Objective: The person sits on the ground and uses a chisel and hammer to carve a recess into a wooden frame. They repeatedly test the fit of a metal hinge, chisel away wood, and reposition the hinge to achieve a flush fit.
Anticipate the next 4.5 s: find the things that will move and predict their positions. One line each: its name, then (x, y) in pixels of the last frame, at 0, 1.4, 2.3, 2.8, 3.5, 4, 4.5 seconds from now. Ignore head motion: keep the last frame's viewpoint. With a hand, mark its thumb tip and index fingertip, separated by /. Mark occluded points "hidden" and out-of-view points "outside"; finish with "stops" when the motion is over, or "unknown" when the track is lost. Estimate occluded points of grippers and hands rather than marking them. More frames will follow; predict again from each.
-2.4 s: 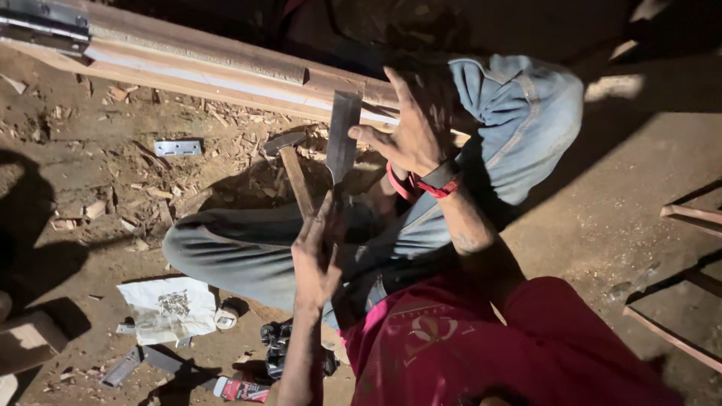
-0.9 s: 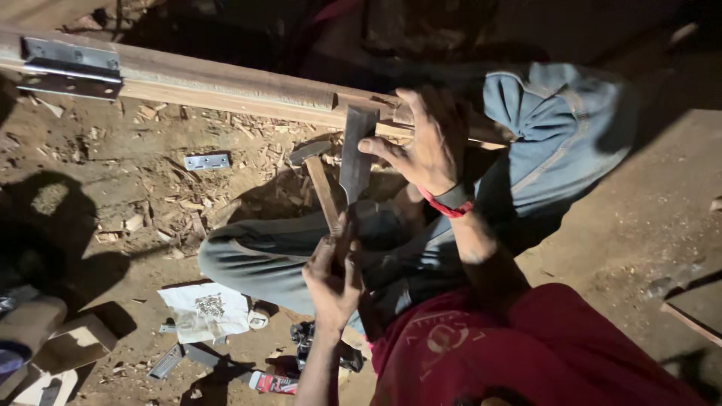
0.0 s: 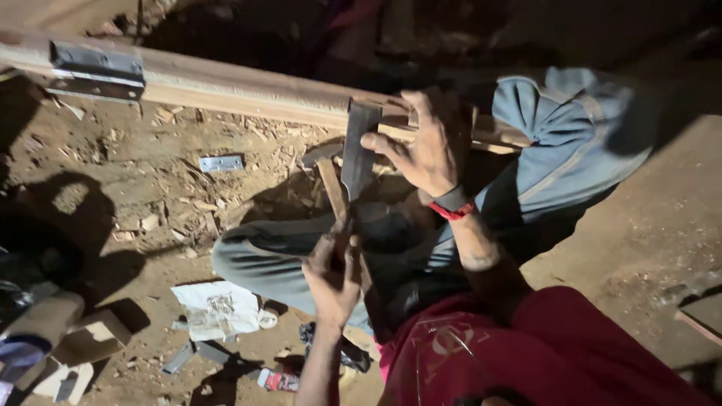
wide chisel with orange handle: (353, 192) (372, 191) (376, 189) (355, 200) (361, 188) (352, 193) (352, 177)
left hand: (350, 240)/(346, 219) (369, 242)/(364, 216) (370, 237)/(363, 208) (355, 249)/(348, 221) (358, 233)/(351, 207) (349, 241)/(343, 217) (353, 222)/(347, 199)
right hand: (365, 141)/(401, 94) (386, 143)/(417, 94) (388, 140)/(417, 93) (368, 151)/(405, 85) (370, 133)/(402, 93) (361, 139)/(396, 90) (364, 115)/(395, 82)

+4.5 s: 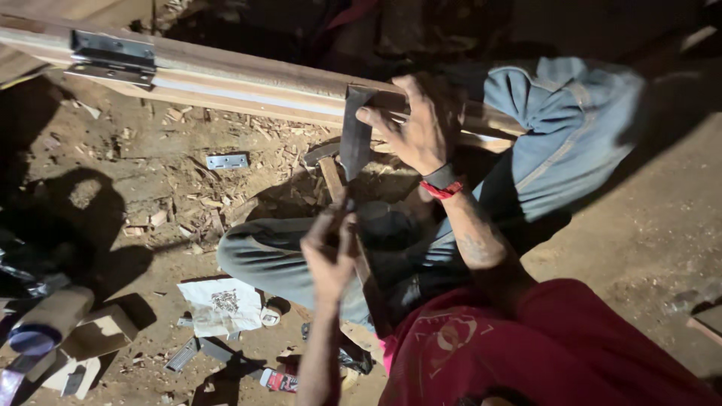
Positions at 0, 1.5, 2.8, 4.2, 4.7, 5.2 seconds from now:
wide chisel with orange handle: (351, 173) (260, 139) stops
small metal hinge: (227, 161) (220, 147) (354, 96) (364, 108) (387, 181) (395, 207)
wooden frame with white panel: (271, 88) (277, 104) (260, 90) (258, 96) (269, 104) (269, 104)
left hand: (352, 217)/(346, 195) (221, 132)/(194, 160) (351, 91)/(343, 108) (351, 107)/(359, 115) (370, 180)/(371, 163) (376, 197)/(378, 181)
right hand: (363, 114)/(393, 82) (383, 56)/(377, 44) (367, 89)/(380, 81) (395, 100)/(383, 85) (417, 184)/(412, 168) (423, 192)/(424, 180)

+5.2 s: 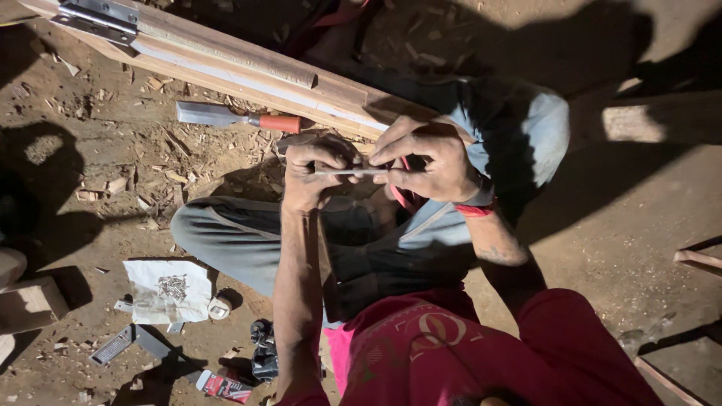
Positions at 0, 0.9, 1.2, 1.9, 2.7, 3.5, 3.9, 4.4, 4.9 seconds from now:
wide chisel with orange handle: (239, 117) (239, 117) (239, 117) (239, 117) (239, 117) (242, 117) (242, 160) (336, 176) (334, 179)
small metal hinge: (351, 171) (336, 96) (334, 95) (334, 90) (344, 93) (197, 125) stops
left hand: (338, 173)/(341, 160) (325, 91)/(322, 112) (325, 92)/(321, 101) (329, 84)/(328, 95) (333, 89)/(327, 100) (266, 99)/(246, 113) (277, 185)/(264, 165) (330, 229)/(328, 190) (325, 237)/(325, 197)
right hand: (380, 169)/(381, 156) (372, 91)/(374, 89) (364, 96)/(375, 95) (350, 86)/(362, 82) (301, 72)/(304, 50) (394, 73)/(391, 81) (400, 78)/(400, 68) (361, 140)/(393, 84) (359, 142)/(396, 89)

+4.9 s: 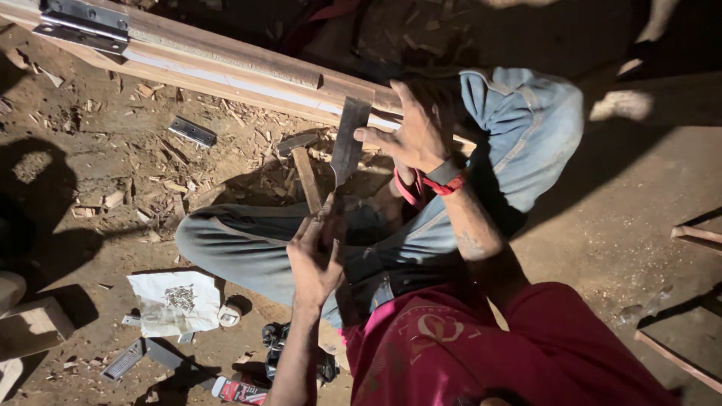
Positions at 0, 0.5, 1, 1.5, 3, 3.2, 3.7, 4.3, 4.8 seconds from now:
wide chisel with orange handle: (340, 180) (345, 173) (346, 169) (326, 182) (335, 176) (337, 166) (304, 142) (252, 191) (228, 179)
wooden frame with white panel: (243, 74) (242, 75) (243, 69) (243, 70) (238, 76) (239, 70) (257, 71) (272, 82) (257, 82)
left hand: (333, 239)/(331, 199) (341, 238)/(336, 199) (344, 222)/(341, 210) (332, 225)/(316, 198) (332, 226)/(327, 203) (332, 216)/(328, 199) (304, 187)/(295, 156) (279, 167)/(267, 154) (265, 168)/(256, 175)
right hand: (361, 139)/(395, 81) (361, 136)/(392, 90) (363, 128)/(389, 88) (402, 109)/(404, 82) (349, 133)/(383, 89) (349, 120)/(379, 85) (361, 72)/(372, 43) (351, 55)/(349, 49) (389, 35)/outside

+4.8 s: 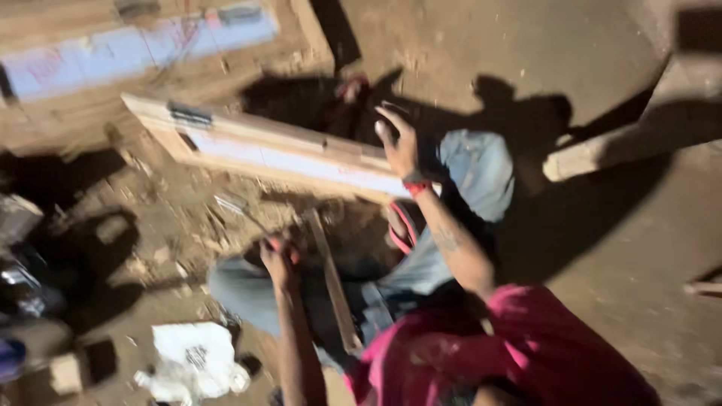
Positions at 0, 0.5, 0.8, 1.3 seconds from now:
wide chisel with orange handle: (257, 226) (255, 219) (254, 215) (252, 205)
left hand: (286, 223)/(278, 230) (273, 170)/(255, 163) (278, 190)/(264, 185) (256, 187)/(261, 183)
right hand: (371, 121)/(376, 100) (325, 129)/(334, 123) (334, 130)/(343, 137) (322, 143)/(336, 124)

